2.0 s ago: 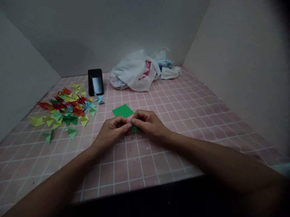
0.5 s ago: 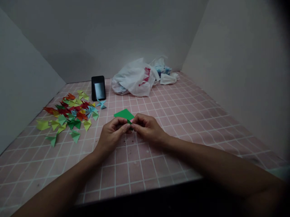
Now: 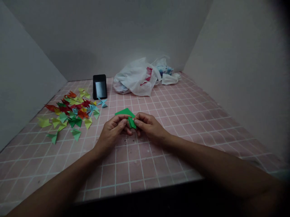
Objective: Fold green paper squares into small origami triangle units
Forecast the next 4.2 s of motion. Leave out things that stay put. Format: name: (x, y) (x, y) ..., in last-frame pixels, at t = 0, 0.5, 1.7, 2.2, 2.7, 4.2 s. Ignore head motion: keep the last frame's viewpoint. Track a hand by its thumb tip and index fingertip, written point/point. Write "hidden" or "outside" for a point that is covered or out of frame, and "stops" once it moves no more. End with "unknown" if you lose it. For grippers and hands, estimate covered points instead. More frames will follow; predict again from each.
left hand: (129, 120)/(131, 119) (131, 125)/(132, 122) (131, 126)/(128, 124) (130, 121)/(128, 118) (131, 122)/(129, 122) (126, 125)/(128, 128)
right hand: (132, 121)/(135, 125) (130, 123)/(133, 127) (132, 124)/(134, 125) (131, 123)/(135, 125) (132, 124)/(134, 124) (130, 129)/(132, 124)

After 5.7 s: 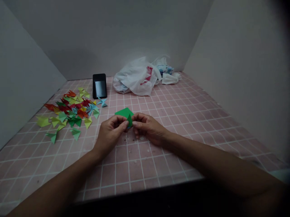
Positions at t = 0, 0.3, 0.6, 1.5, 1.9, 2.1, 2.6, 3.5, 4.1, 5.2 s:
small folded green origami paper: (130, 121) (131, 121) (131, 121) (130, 125) (130, 125) (130, 125) (129, 122) (128, 131) (131, 125) (129, 120)
left hand: (129, 122)/(127, 124) (129, 123)/(128, 122) (131, 125)/(128, 123) (125, 125)/(127, 121) (125, 124)/(129, 124) (128, 124)/(129, 125) (129, 123)/(128, 122) (129, 122)/(125, 130) (132, 124)/(129, 127) (130, 123)/(128, 122)
right hand: (130, 123)/(132, 122) (132, 122)/(134, 122) (132, 123)/(134, 122) (131, 127)/(133, 124) (131, 128)/(133, 124) (131, 126)/(134, 123) (129, 128)/(132, 123) (129, 130)/(134, 133) (132, 125)/(136, 130) (133, 121)/(133, 123)

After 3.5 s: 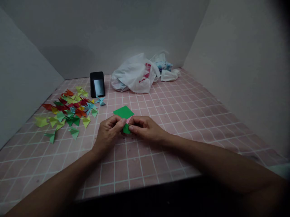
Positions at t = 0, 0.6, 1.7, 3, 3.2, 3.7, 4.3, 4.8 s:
small folded green origami paper: (126, 129) (129, 123) (127, 118) (129, 121) stops
left hand: (127, 120)/(123, 129) (130, 122)/(127, 125) (128, 121)/(127, 121) (127, 123)/(130, 126) (127, 123)/(130, 125) (126, 123)/(129, 125) stops
right hand: (128, 128)/(132, 131) (130, 124)/(134, 128) (132, 119)/(131, 121) (129, 122)/(131, 124) (131, 122)/(131, 124) stops

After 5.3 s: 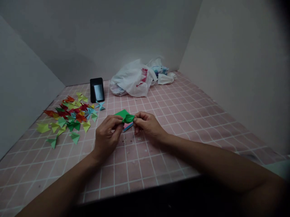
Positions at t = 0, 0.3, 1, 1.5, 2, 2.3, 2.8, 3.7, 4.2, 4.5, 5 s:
small folded green origami paper: (129, 119) (127, 122) (127, 125) (129, 119) (131, 122) (129, 123) (129, 125) (128, 125) (128, 127) stops
left hand: (121, 124)/(123, 126) (122, 124)/(124, 128) (123, 126)/(126, 129) (122, 124)/(124, 128) (125, 126)/(127, 130) (125, 125)/(125, 126) (125, 124)/(122, 124) (127, 125)/(123, 121) (129, 126)/(123, 121) (130, 126)/(126, 121) (130, 127)/(127, 122)
right hand: (132, 121)/(135, 122) (129, 123)/(132, 122) (129, 126)/(129, 128) (132, 121)/(136, 121) (132, 122)/(135, 117) (131, 123)/(133, 120) (130, 120)/(132, 125) (127, 125)/(131, 123) (127, 126)/(131, 124) stops

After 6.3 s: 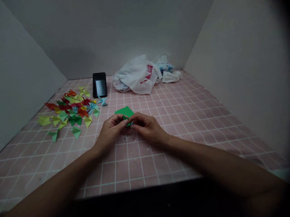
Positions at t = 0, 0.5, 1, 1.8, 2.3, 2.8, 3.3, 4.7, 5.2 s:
left hand: (131, 120)/(130, 120) (131, 119)/(130, 123) (136, 125)/(135, 121) (135, 126)/(133, 128) (133, 122)/(130, 129) (133, 122)/(129, 131) (133, 124)/(129, 131) (131, 121)/(126, 123) (131, 120)/(128, 122)
right hand: (130, 127)/(129, 125) (130, 125)/(130, 127) (132, 122)/(136, 125) (133, 117)/(137, 123) (133, 116)/(137, 124) (133, 117)/(138, 124) (131, 120)/(134, 123) (131, 118)/(135, 118) (129, 124)/(135, 121)

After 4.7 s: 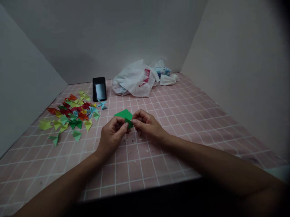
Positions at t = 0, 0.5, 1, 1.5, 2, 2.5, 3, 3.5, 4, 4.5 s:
left hand: (129, 124)/(125, 126) (130, 122)/(127, 125) (129, 123)/(128, 124) (131, 127)/(129, 126) (127, 125)/(128, 127) (129, 126)/(128, 125) (130, 124)/(124, 119) (128, 124)/(123, 119) (131, 126)/(126, 123) (130, 126)/(125, 122)
right hand: (130, 120)/(134, 121) (128, 127)/(133, 124) (129, 125)/(133, 125) stops

